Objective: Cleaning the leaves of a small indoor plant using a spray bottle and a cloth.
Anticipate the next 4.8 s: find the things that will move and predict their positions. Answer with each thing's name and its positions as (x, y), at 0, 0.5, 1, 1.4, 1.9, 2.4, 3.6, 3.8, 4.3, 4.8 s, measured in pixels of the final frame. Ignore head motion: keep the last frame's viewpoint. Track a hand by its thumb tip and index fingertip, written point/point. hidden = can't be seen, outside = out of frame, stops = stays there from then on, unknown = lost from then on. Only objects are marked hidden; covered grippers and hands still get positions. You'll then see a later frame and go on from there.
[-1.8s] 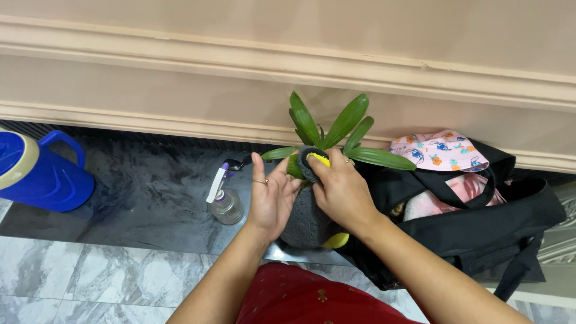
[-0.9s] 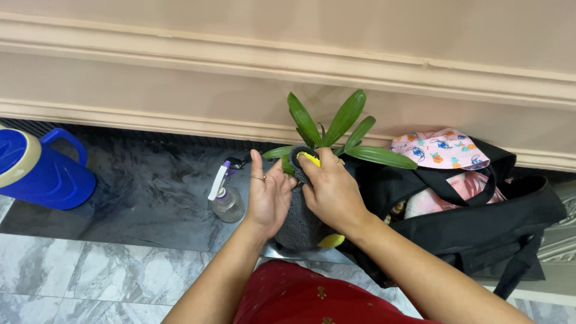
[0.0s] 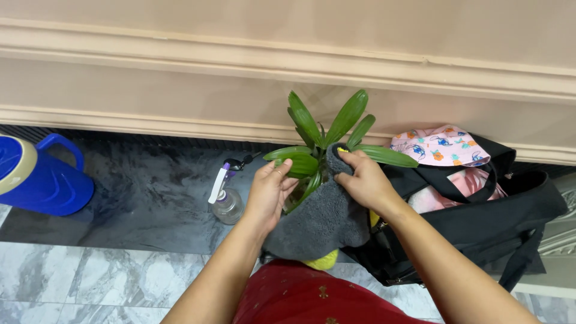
grey and yellow microfiber cloth: (320, 216) (308, 216) (287, 234) (329, 233) (365, 235) (369, 236) (347, 228) stops
left hand: (287, 163)/(295, 162) (281, 161)/(292, 161) (243, 148)/(281, 151) (249, 165)/(254, 173) (275, 196)/(284, 195) (303, 193)/(314, 195) (311, 200)/(313, 195) (308, 196)/(312, 191) stops
right hand: (339, 178)/(336, 154) (314, 187)/(311, 159) (295, 225)/(274, 198) (347, 208)/(340, 180) (389, 210)/(388, 184) (382, 200)/(378, 176) (333, 190)/(317, 180) (336, 197)/(320, 187) (338, 187)/(323, 177) (334, 193)/(319, 186)

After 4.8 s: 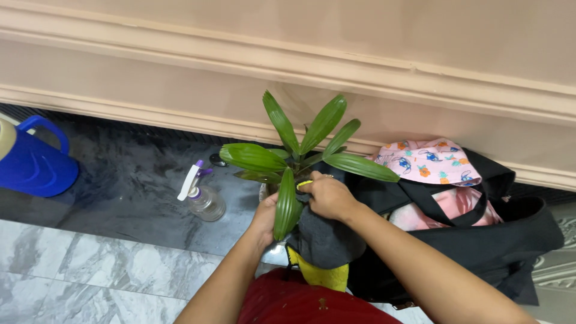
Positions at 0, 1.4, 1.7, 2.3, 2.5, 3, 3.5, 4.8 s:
grey and yellow microfiber cloth: (324, 238) (320, 245) (329, 233) (320, 245) (319, 246) (326, 236) (326, 227) (332, 228)
left hand: (290, 198)/(296, 194) (286, 179)/(298, 181) (295, 191)/(300, 187) (283, 175)/(296, 181) (282, 176)/(298, 177) (296, 186)/(298, 184) (290, 180)/(299, 178) (342, 237)/(324, 206)
right hand: (315, 200)/(300, 191) (316, 221)/(301, 210) (328, 201)/(312, 185) (315, 210)/(300, 197) (316, 221)/(301, 210) (335, 208)/(319, 189) (340, 195)/(335, 173) (336, 206)/(347, 190)

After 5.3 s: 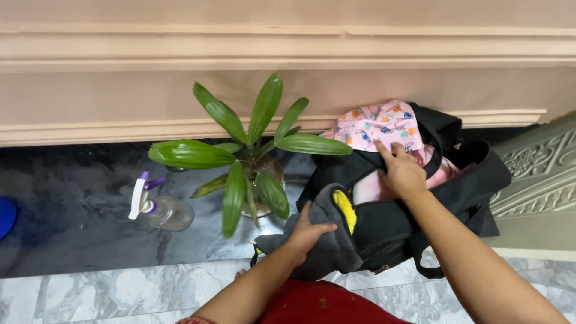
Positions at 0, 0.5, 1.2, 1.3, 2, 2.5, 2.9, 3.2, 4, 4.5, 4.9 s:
grey and yellow microfiber cloth: (326, 234) (359, 228) (400, 186) (393, 192) (327, 238) (337, 239) (338, 206) (321, 222) (318, 219) stops
black tote bag with pink hat and clothes: (400, 196) (430, 196) (505, 194) (518, 190) (459, 193) stops
left hand: (333, 227)/(309, 203) (386, 217)/(370, 193) (406, 170)/(398, 158) (391, 175)/(386, 164) (303, 215)/(310, 217) (307, 226)/(314, 227) (266, 209)/(268, 213) (273, 196)/(268, 196) (274, 210)/(267, 195) (278, 208)/(268, 191) (276, 207)/(267, 190)
right hand: (379, 176)/(375, 141) (456, 155)/(445, 147) (489, 154)/(507, 128) (444, 161)/(454, 135) (359, 203)/(353, 202) (393, 201)/(368, 188) (366, 162)/(364, 155) (322, 204)/(312, 179) (298, 189)/(273, 182) (295, 192)/(271, 188) (296, 187)/(272, 184)

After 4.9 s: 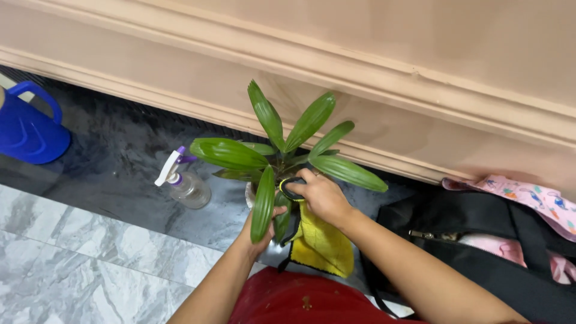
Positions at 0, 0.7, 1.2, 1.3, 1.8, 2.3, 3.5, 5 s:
grey and yellow microfiber cloth: (320, 236) (318, 236) (317, 239) (319, 242) (326, 234) (321, 241) (321, 244) (384, 202)
left hand: (286, 211)/(283, 192) (289, 202)/(289, 192) (263, 177)/(293, 185) (259, 175)/(287, 184) (289, 195)/(293, 194) (287, 193)/(298, 193) (285, 191)/(287, 190) (339, 178)/(338, 176)
right hand: (311, 199)/(290, 188) (309, 198)/(287, 179) (322, 218)/(296, 200) (324, 223)/(298, 209) (336, 204)/(315, 180) (319, 216)/(298, 197) (333, 231)/(311, 224) (398, 166)/(407, 139)

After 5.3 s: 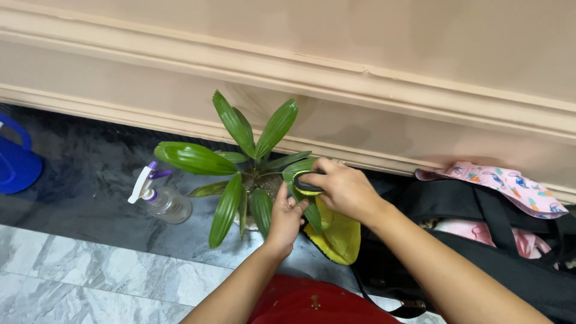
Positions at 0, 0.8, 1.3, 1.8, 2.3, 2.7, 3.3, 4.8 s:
left hand: (306, 202)/(291, 177) (298, 210)/(291, 181) (299, 210)/(293, 181) (300, 210)/(287, 177) (299, 203)/(289, 176) (296, 193)/(292, 172) (292, 193)/(300, 181) (298, 189)/(305, 188)
right hand: (322, 196)/(303, 180) (301, 193)/(283, 185) (306, 197)/(287, 187) (308, 191)/(291, 182) (314, 188)/(300, 174) (320, 206)/(303, 188) (313, 205)/(295, 185) (333, 216)/(312, 196)

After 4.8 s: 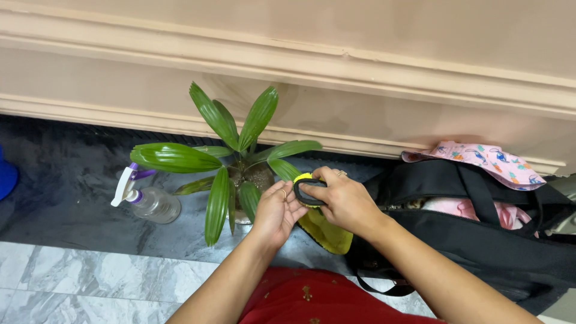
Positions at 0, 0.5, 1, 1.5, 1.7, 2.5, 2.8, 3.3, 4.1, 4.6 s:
grey and yellow microfiber cloth: (322, 221) (321, 228) (325, 222) (326, 215) (321, 213) (305, 223) (304, 222) (312, 216) (331, 206) (341, 205)
left hand: (289, 182)/(295, 180) (276, 172)/(285, 170) (275, 169)/(271, 155) (295, 175)/(296, 146) (305, 171)/(304, 148) (313, 193)/(297, 160) (317, 212)/(299, 167) (320, 215)/(297, 166) (334, 217)/(311, 160) (335, 215)/(314, 165)
right hand: (325, 206)/(302, 187) (329, 225)/(308, 211) (324, 198)/(313, 189) (333, 184)/(319, 168) (317, 181)/(308, 170) (308, 173)/(295, 173) (307, 175)/(295, 174) (318, 180)/(305, 177) (342, 180)/(323, 171) (361, 179)/(337, 172)

